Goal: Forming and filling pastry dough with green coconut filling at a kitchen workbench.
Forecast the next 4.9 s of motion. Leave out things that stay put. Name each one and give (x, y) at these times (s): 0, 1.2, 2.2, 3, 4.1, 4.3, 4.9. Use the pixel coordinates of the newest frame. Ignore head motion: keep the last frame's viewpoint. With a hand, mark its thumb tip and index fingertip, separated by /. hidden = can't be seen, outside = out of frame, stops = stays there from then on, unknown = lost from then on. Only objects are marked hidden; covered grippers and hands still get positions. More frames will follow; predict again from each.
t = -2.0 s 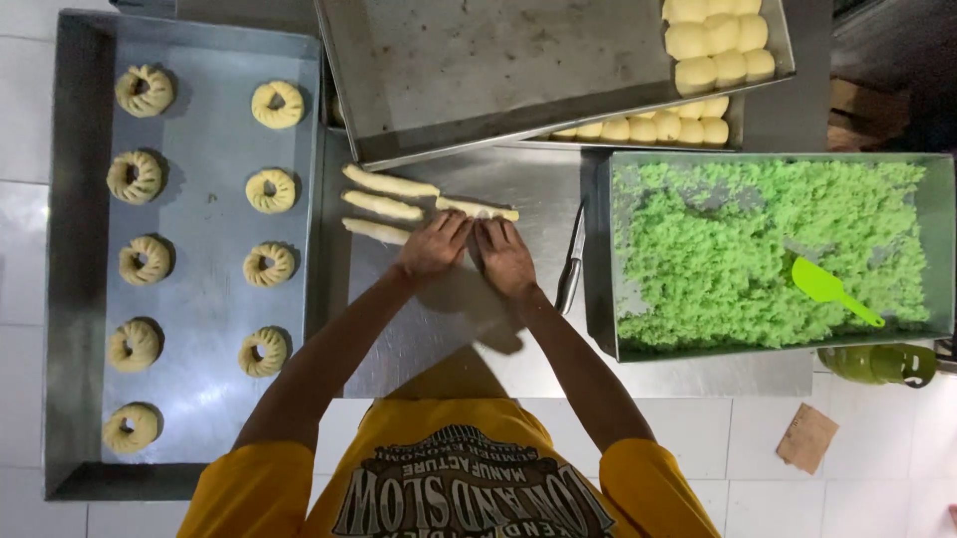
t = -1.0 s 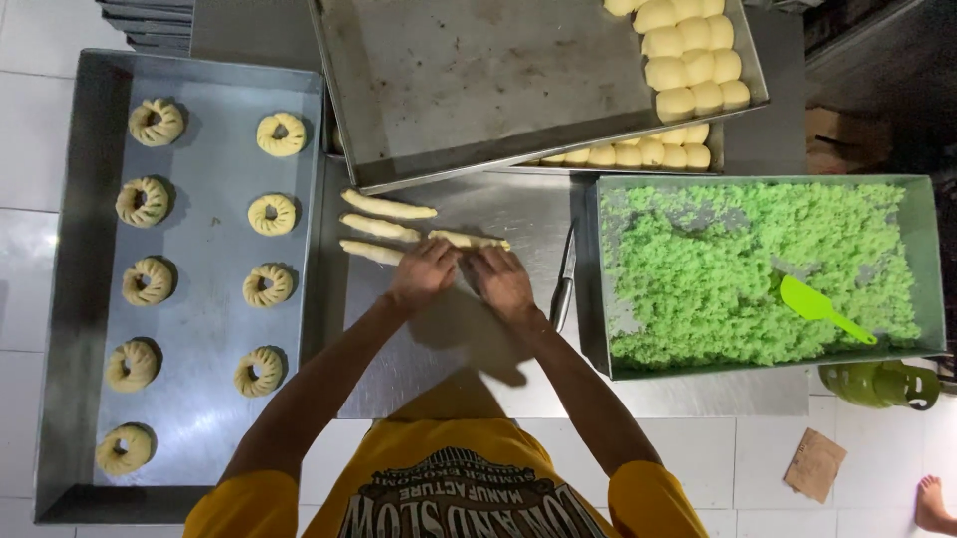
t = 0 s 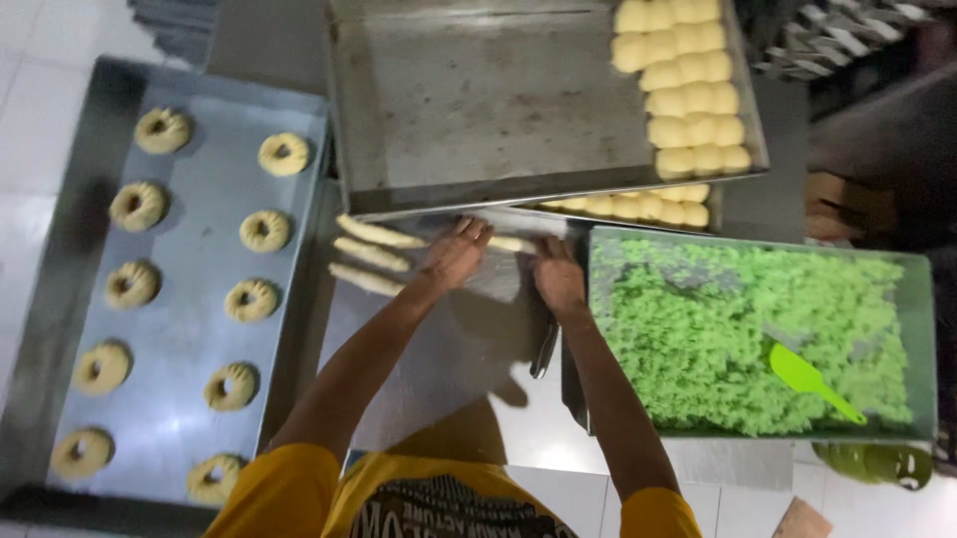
filled dough strip: (508, 244) (497, 273) stops
filled dough strip: (366, 279) (399, 364) (419, 391) (409, 380) stops
left hand: (474, 251)/(481, 234) (407, 350)/(414, 328) (446, 373)/(435, 327) (397, 391)/(404, 352) (380, 344)/(384, 330) (372, 346)/(376, 331) (367, 357)/(363, 332)
right hand: (535, 260)/(532, 239) (442, 348)/(439, 327) (429, 384)/(440, 338) (446, 380)/(445, 347) (478, 354)/(477, 340) (478, 352)/(480, 337) (484, 357)/(484, 337)

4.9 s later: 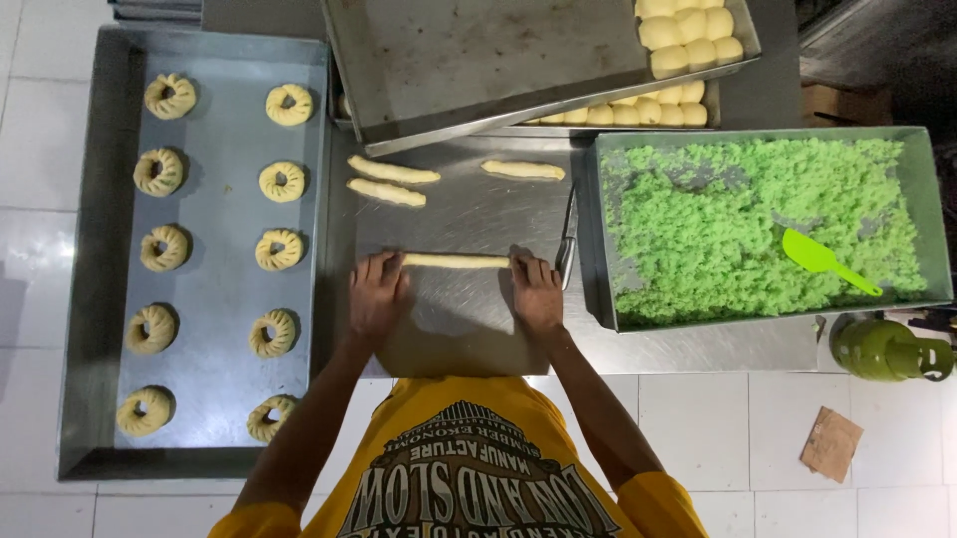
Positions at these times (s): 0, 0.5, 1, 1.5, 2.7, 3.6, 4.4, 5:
kitchen knife: (567, 239) (570, 237) (536, 300) (442, 295) (457, 293) (464, 287) (467, 288) (476, 288)
right hand: (515, 276)/(513, 256) (556, 263)/(585, 237) (542, 314)/(542, 307) (483, 319)/(459, 285) (493, 317)/(475, 287) (501, 315)/(482, 284) (498, 315)/(483, 282) (505, 315)/(490, 283)

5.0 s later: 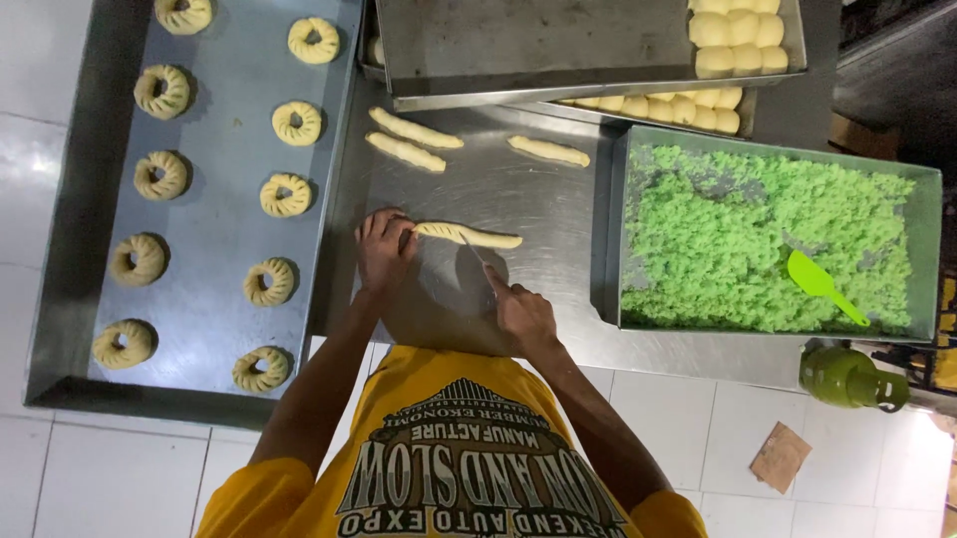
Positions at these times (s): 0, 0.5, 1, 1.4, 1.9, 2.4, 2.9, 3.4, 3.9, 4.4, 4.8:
kitchen knife: (484, 266) (490, 264) (496, 268) (500, 267) (510, 271) (513, 272) (522, 277) (545, 287) (524, 278) (572, 268) (584, 229)
right hand: (502, 298)/(491, 263) (507, 300)/(497, 264) (512, 302)/(505, 269) (516, 309)/(514, 273) (528, 311)/(521, 275) (530, 313)/(524, 278) (538, 318)/(530, 280) (552, 319)/(552, 282) (545, 316)/(534, 281) (571, 310)/(573, 270) (536, 266)/(528, 244)

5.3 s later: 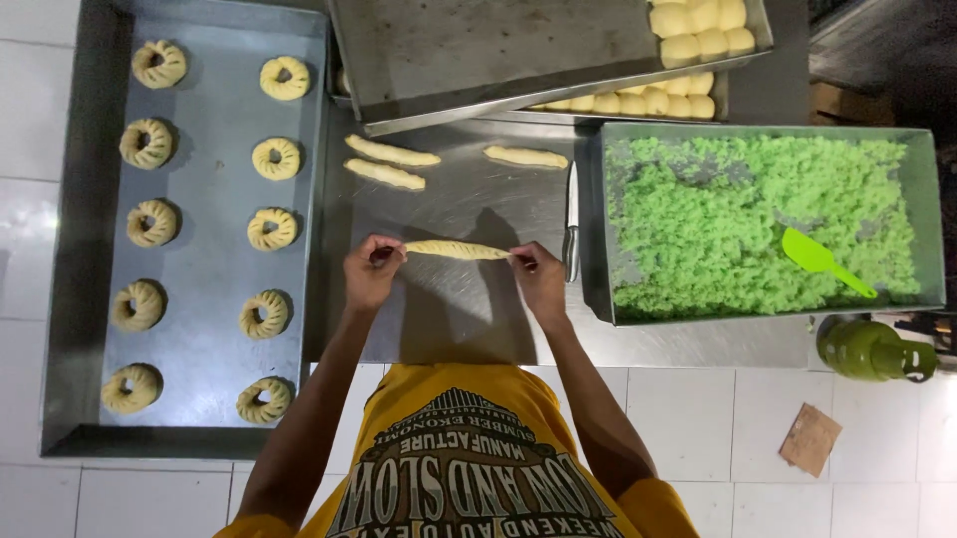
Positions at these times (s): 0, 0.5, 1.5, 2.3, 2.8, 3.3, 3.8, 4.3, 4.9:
filled dough strip: (456, 250) (452, 262) (455, 262) (460, 262) (454, 292) (462, 283) stops
left hand: (401, 249)/(398, 246) (402, 296)/(387, 263) (417, 281)/(387, 242) (389, 258)/(393, 266) (370, 285)/(383, 280) (447, 242)/(451, 252) (454, 253)/(460, 259) (460, 260)/(460, 259) (454, 253)/(449, 247)
right hand: (512, 258)/(514, 251) (507, 292)/(516, 264) (503, 278)/(521, 242) (528, 254)/(523, 257) (534, 271)/(524, 274) (458, 256)/(460, 253) (470, 244)/(463, 233) (467, 252)/(465, 258) (468, 254)/(463, 251)

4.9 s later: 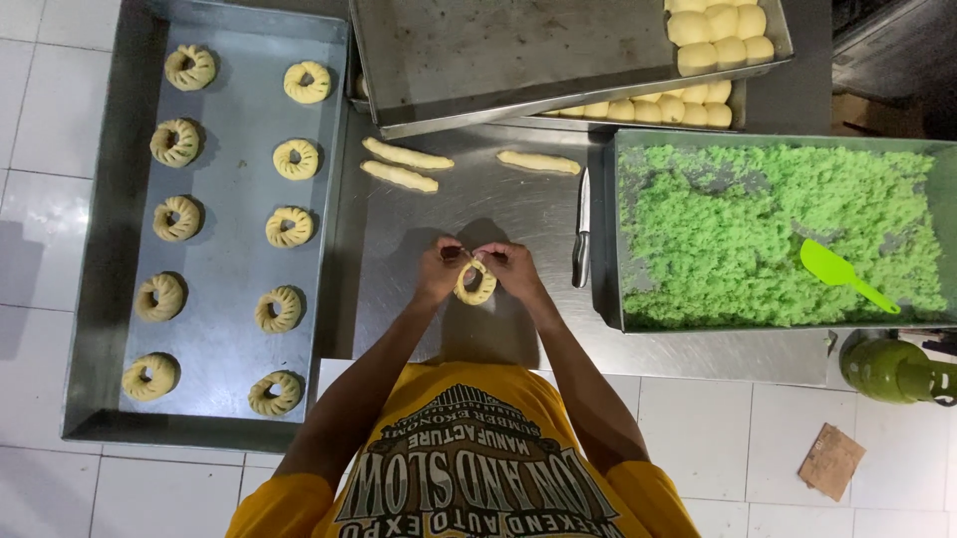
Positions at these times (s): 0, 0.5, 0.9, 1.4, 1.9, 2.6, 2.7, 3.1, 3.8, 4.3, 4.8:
filled dough strip: (476, 282) (476, 281) (476, 279) (477, 280) (479, 280) (482, 283) (484, 282) (480, 286) (394, 228) (265, 111) (259, 92)
left hand: (467, 254)/(462, 247) (471, 252)/(473, 257) (465, 255)/(469, 254) (464, 256)/(465, 251) (470, 257)/(470, 250) (479, 275)/(480, 271) (480, 274)/(480, 270) (475, 260)/(470, 272) (367, 202)/(376, 211) (231, 84)/(239, 95) (226, 63)/(231, 73)
right hand: (480, 254)/(475, 251) (495, 241)/(481, 235) (479, 251)/(477, 248) (479, 268)/(479, 260) (482, 266)/(476, 249) (492, 267)/(483, 251) (491, 267)/(483, 250) (489, 266)/(480, 252) (399, 198)/(388, 193) (269, 81)/(261, 75) (257, 68)/(254, 63)

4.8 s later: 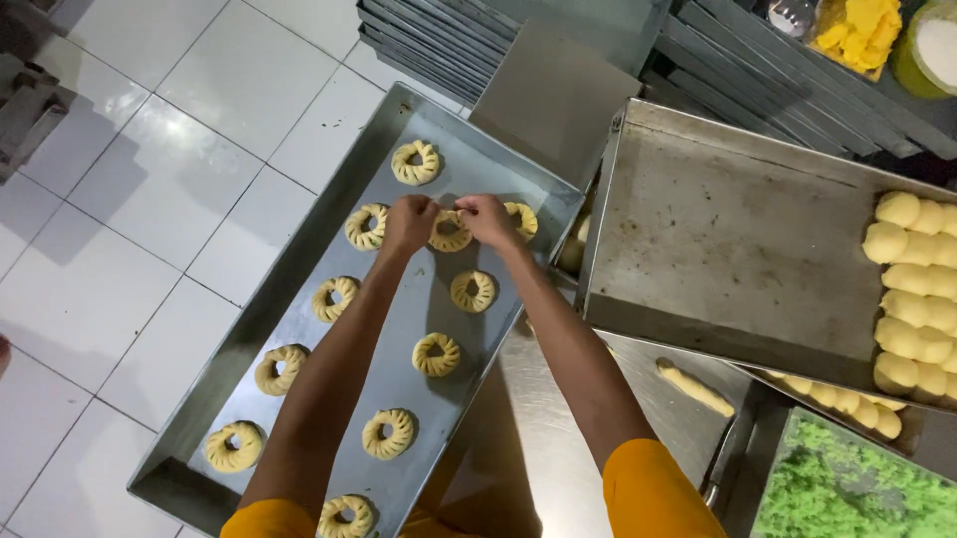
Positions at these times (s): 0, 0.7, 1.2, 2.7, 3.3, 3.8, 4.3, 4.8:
filled dough strip: (546, 350) (546, 350) (546, 350) (593, 444) (578, 456) (581, 463) (584, 450) (590, 445)
left hand: (436, 202)/(435, 207) (435, 205)/(432, 199) (434, 202)/(427, 184) (584, 473)/(604, 461) (598, 537)/(596, 474) (550, 527)/(577, 495) (554, 455)/(559, 438) (557, 457)/(563, 444)
right hand: (459, 211)/(456, 203) (463, 206)/(459, 202) (458, 234)/(447, 208) (623, 486)/(633, 470) (577, 500)/(604, 463) (593, 523)/(601, 492) (643, 509)/(640, 490) (648, 500)/(651, 482)

